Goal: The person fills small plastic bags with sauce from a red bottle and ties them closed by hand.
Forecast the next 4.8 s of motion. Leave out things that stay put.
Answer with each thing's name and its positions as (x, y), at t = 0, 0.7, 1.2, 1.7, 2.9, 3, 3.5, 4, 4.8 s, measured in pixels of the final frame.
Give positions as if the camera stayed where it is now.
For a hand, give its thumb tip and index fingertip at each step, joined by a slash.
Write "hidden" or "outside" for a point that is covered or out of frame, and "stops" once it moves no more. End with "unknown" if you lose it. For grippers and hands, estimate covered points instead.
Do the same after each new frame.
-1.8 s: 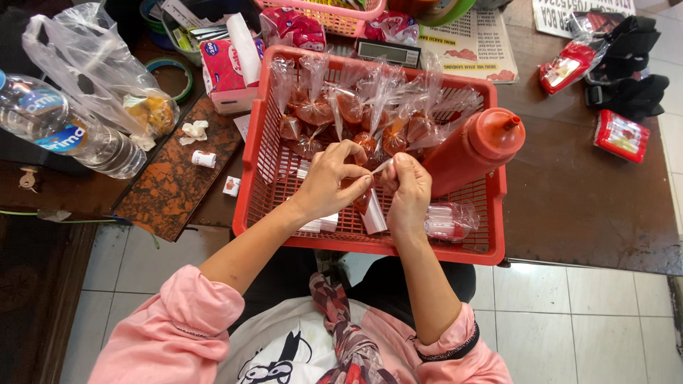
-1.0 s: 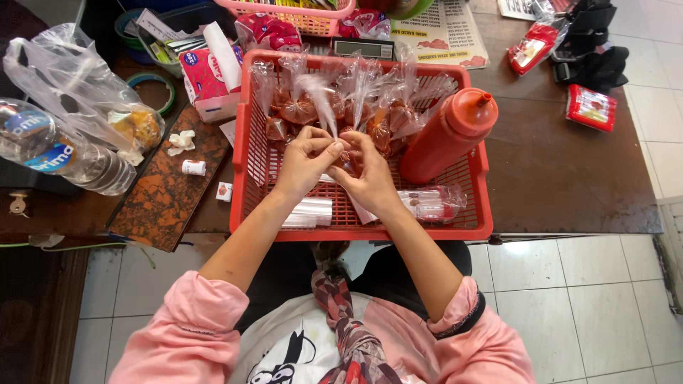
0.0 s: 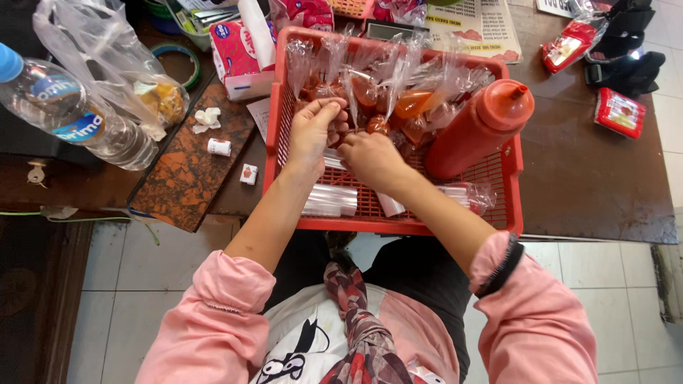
small clear plastic bag: (334, 159) (364, 130) (367, 142) (399, 99) (403, 93) (401, 95) (389, 94) (393, 104) (365, 122)
left hand: (339, 105)/(344, 102) (353, 121)/(334, 100) (356, 112)/(344, 107) (353, 112)/(350, 106) (347, 113)/(344, 117) (345, 108)/(346, 117) (355, 102)/(337, 117) (365, 119)/(352, 144) (351, 138)/(340, 155)
right hand: (344, 161)/(344, 154) (353, 131)/(354, 124) (366, 113)/(367, 118) (388, 96)/(378, 98) (416, 78)/(410, 84) (411, 80)/(405, 87) (380, 100)/(391, 91) (370, 115)/(373, 105) (379, 115)/(379, 104)

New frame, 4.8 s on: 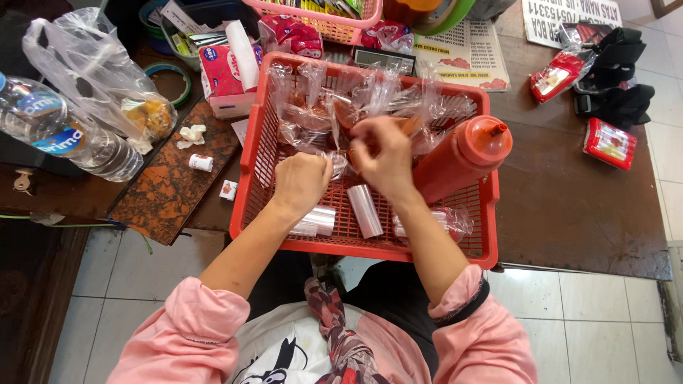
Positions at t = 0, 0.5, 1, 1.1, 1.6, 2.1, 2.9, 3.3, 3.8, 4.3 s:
small clear plastic bag: (323, 151) (320, 147) (321, 148) (324, 148) (335, 156) (329, 154) (335, 150) (335, 148) (354, 149) (334, 149)
left hand: (328, 161)/(318, 177) (329, 155)/(317, 175) (325, 159)/(317, 177) (328, 160)/(320, 176) (322, 155)/(321, 150) (320, 146)/(315, 130) (330, 155)/(321, 130) (332, 145)/(323, 120) (355, 169)/(349, 130) (306, 142)/(311, 109)
right hand: (353, 141)/(351, 131) (335, 161)/(329, 137) (340, 164)/(333, 131) (336, 159)/(326, 137) (343, 154)/(341, 148) (344, 147)/(343, 126) (357, 152)/(350, 130) (346, 139)/(343, 114) (363, 133)/(375, 116) (341, 146)/(353, 107)

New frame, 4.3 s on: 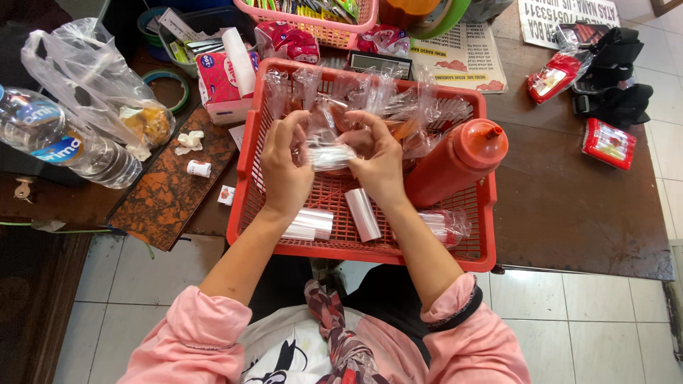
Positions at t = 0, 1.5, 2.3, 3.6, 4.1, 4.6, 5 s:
small clear plastic bag: (330, 154) (344, 137) (335, 159) (311, 179) (308, 181) (306, 182) (312, 183)
red squeeze bottle: (458, 163) (458, 163) (458, 163) (411, 146) (402, 153) (396, 142) (396, 137)
left hand: (302, 147)/(306, 115) (339, 156)/(330, 123) (331, 147)/(332, 136) (289, 166)/(290, 165) (286, 168)/(288, 167) (287, 167)/(288, 167) (295, 166)/(297, 168)
right hand: (337, 151)/(348, 112) (348, 136)/(341, 145) (345, 165)/(336, 168) (384, 186)/(430, 135) (389, 179)/(360, 137) (377, 163)/(346, 137) (377, 154)/(344, 137)

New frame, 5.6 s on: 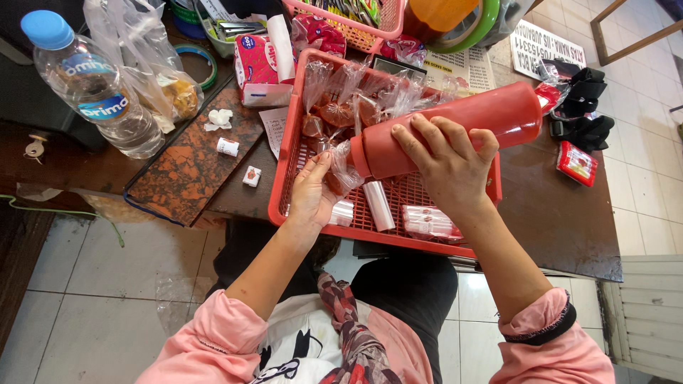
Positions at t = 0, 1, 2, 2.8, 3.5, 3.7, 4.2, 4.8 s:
small clear plastic bag: (340, 171) (341, 170) (341, 171) (343, 170) (376, 172) (389, 177) (402, 181) (404, 175)
red squeeze bottle: (444, 131) (452, 121) (454, 124) (463, 124) (484, 163) (487, 163) (506, 153) (506, 153)
left hand: (327, 154)/(327, 154) (335, 154)/(330, 153) (334, 154)/(331, 154) (333, 154)/(332, 155) (367, 160)/(367, 159) (385, 168)/(381, 161) (406, 179)/(395, 168) (398, 175)/(396, 171)
right hand: (421, 149)/(397, 128) (430, 146)/(401, 122) (435, 147)/(407, 126) (442, 144)/(411, 122) (464, 177)/(507, 156) (466, 180)/(529, 147) (416, 195)/(407, 187) (418, 179)/(418, 169)

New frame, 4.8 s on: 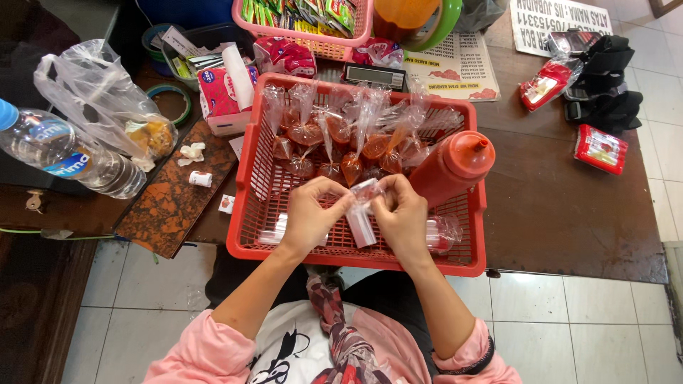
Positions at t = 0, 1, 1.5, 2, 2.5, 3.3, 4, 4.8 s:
small clear plastic bag: (361, 198) (342, 194) (341, 211) (338, 218) (310, 227) (331, 210) (346, 204) (348, 201)
left hand: (353, 199)/(351, 195) (362, 221)/(374, 201) (363, 192)/(342, 227) (359, 208)/(328, 240) (332, 196)/(327, 219) (329, 211)/(320, 205) (349, 196)/(352, 187) (353, 208)/(348, 205)
right hand: (378, 200)/(376, 191) (329, 153)/(331, 166) (341, 165)/(361, 171) (391, 124)/(403, 165) (339, 218)/(340, 185) (344, 187)/(348, 218) (345, 208)/(348, 210) (347, 217)/(356, 218)

